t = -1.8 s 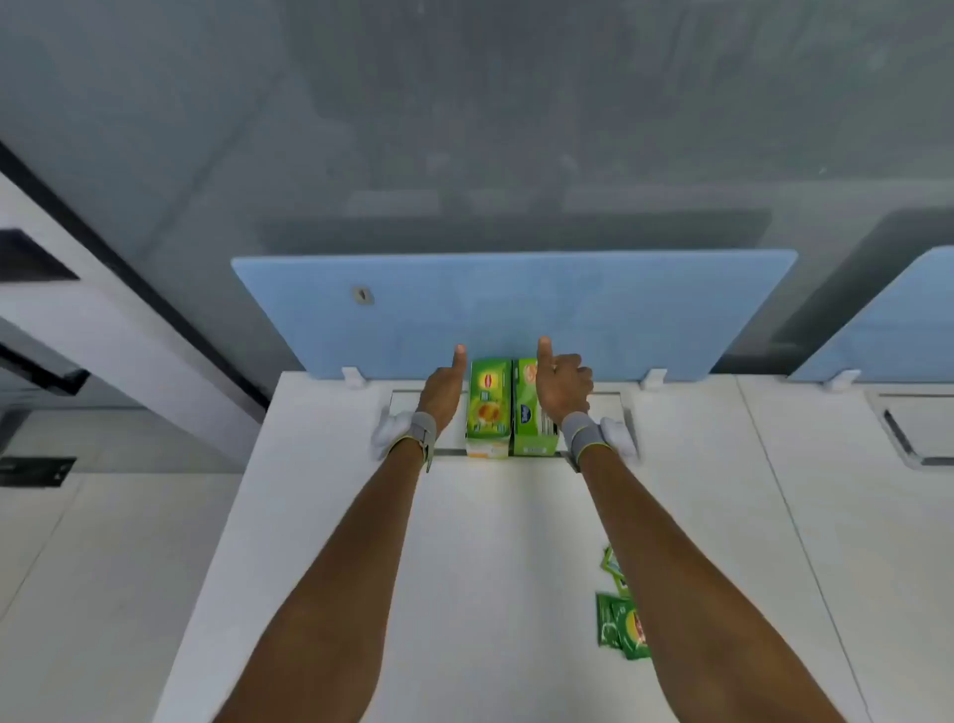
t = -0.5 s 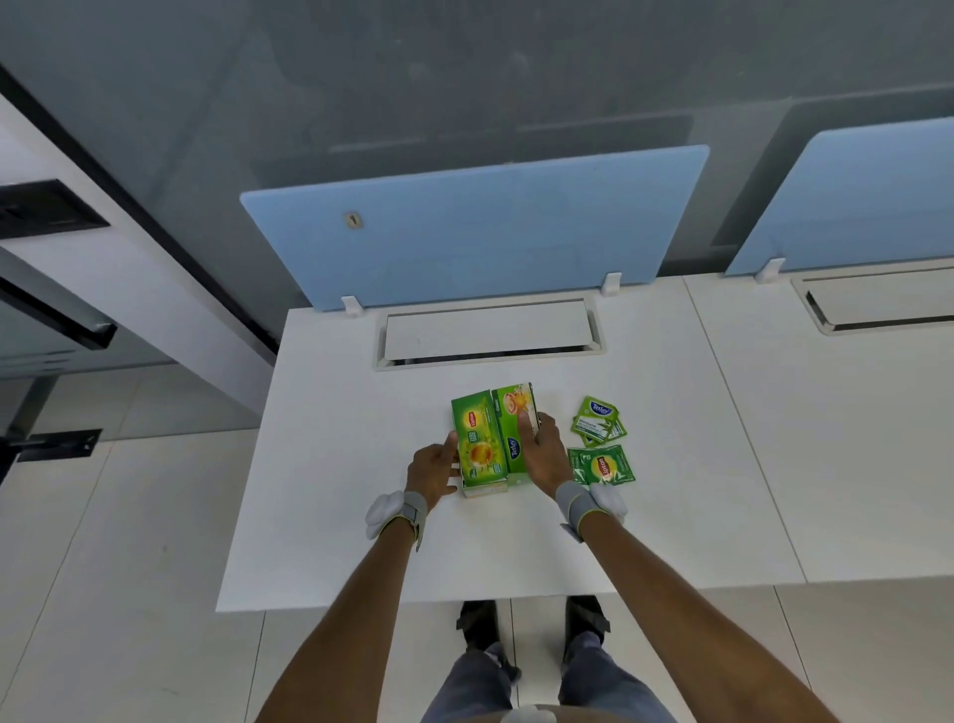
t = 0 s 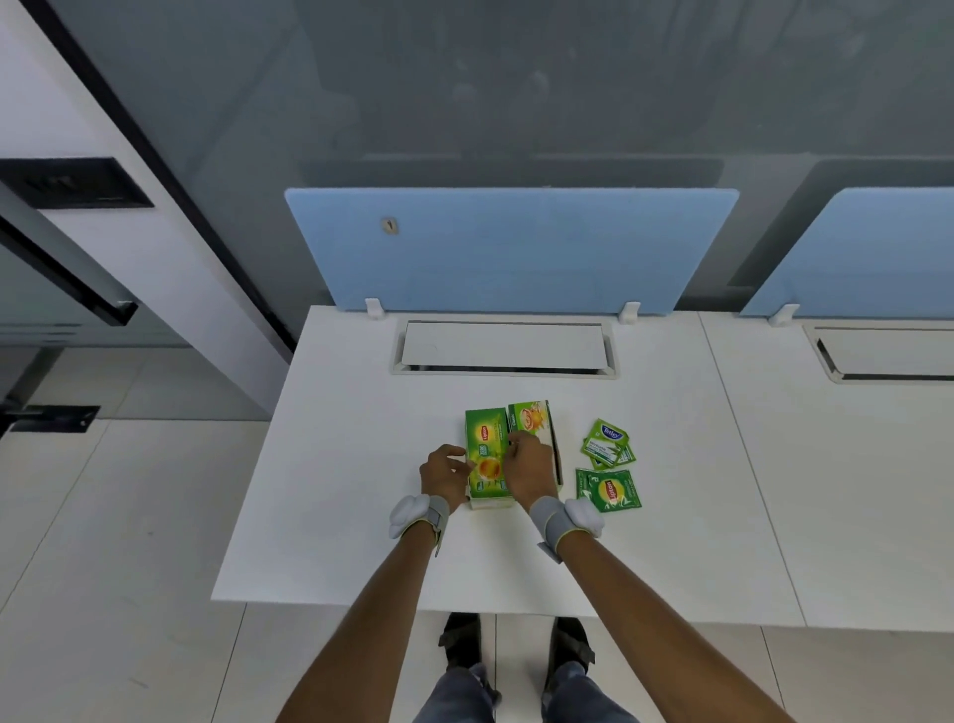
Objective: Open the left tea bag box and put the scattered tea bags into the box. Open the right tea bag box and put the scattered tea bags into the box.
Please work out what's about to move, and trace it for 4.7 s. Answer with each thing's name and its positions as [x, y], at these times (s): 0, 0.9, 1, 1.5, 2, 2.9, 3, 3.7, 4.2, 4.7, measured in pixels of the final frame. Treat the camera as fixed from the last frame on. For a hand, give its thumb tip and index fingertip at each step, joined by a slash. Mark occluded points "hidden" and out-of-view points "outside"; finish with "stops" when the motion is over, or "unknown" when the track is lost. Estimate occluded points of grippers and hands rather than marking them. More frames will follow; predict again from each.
dark green Lipton tea bags: [608, 489] [608, 489] [608, 489] [593, 492] [609, 466] [490, 468] [490, 469] [487, 464] hidden hidden
left hand: [465, 473]/[465, 461] [471, 425]/[471, 440] [469, 427]/[469, 443] [465, 431]/[467, 440] [460, 432]/[464, 440] [448, 433]/[460, 448] [449, 433]/[462, 448] [451, 430]/[462, 450] [477, 424]/[482, 431] [487, 471]/[493, 445]
right hand: [518, 451]/[509, 443] [566, 456]/[551, 444] [613, 474]/[595, 453] [615, 507]/[595, 469] [611, 471]/[621, 452] [492, 472]/[512, 469] [492, 476]/[512, 462] [506, 466]/[504, 459] [518, 450]/[509, 447] [520, 464]/[510, 458]

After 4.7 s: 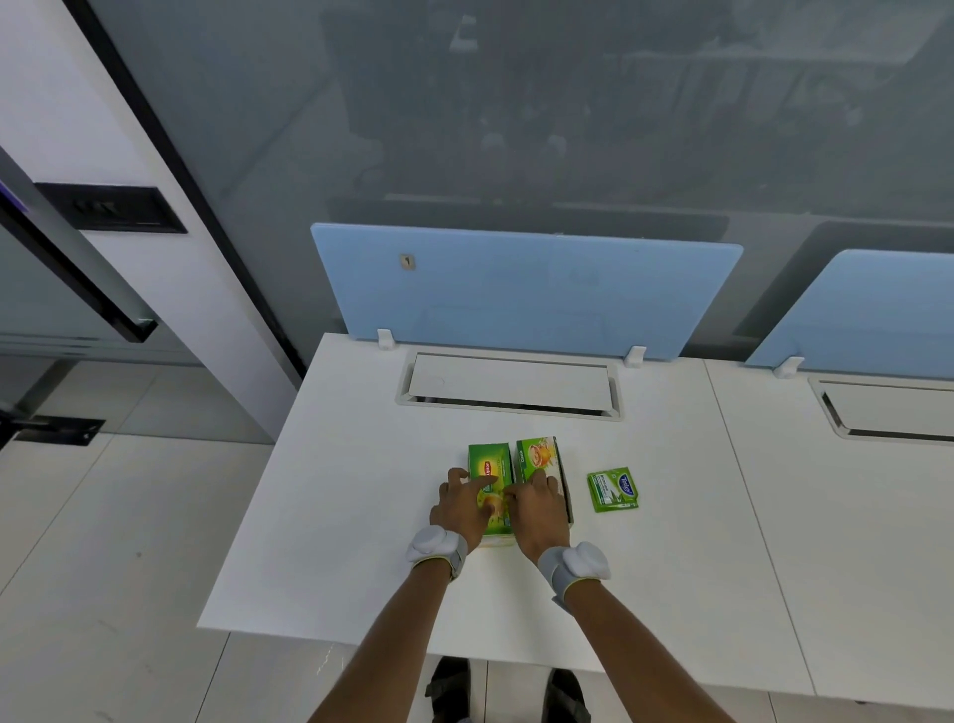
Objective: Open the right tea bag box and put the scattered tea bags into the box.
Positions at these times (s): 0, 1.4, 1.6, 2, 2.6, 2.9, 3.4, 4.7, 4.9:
green Lipton tea box: [490, 489] [499, 523] stops
light green Tetley tea bags: [613, 489] [613, 489] [613, 489] [609, 488] [611, 486] [606, 492] [606, 471] hidden hidden
left hand: [486, 507]/[493, 480] [514, 449]/[497, 418] [493, 467]/[484, 420] [486, 470]/[475, 425] [487, 470]/[478, 427] [487, 469]/[478, 429] [486, 470]/[478, 430] [534, 445]/[537, 421] [519, 477]/[535, 454]
right hand: [520, 501]/[510, 495] [525, 481]/[508, 478] [594, 476]/[587, 467] [606, 493]/[629, 479] [612, 484]/[623, 492] [601, 498]/[623, 508] [601, 471]/[605, 476] [572, 440]/[566, 444] [556, 466]/[553, 468]

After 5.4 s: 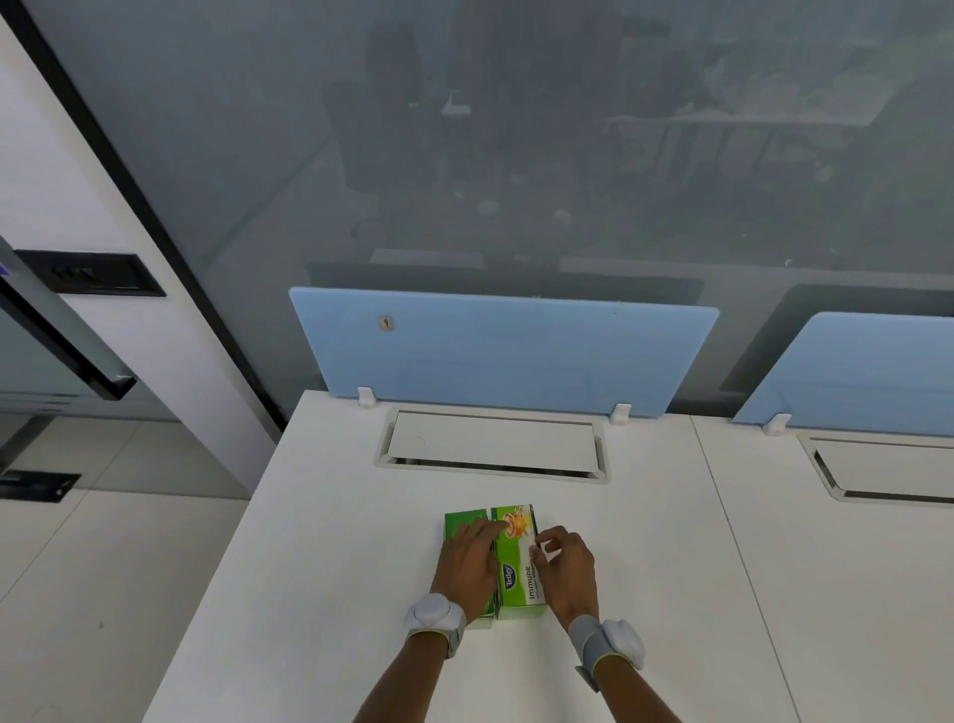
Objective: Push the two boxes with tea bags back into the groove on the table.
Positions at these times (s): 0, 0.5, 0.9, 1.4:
green Lipton tea box: [468, 564] [469, 567] [472, 567] [479, 482]
green and white Tetley tea box: [517, 559] [517, 561] [515, 560] [520, 481]
left hand: [485, 557]/[502, 525] [464, 557]/[442, 550] [467, 556]/[442, 556] [478, 475]/[457, 473]
right hand: [533, 548]/[538, 544] [533, 548]/[536, 551] [531, 548]/[533, 562] [536, 484]/[537, 483]

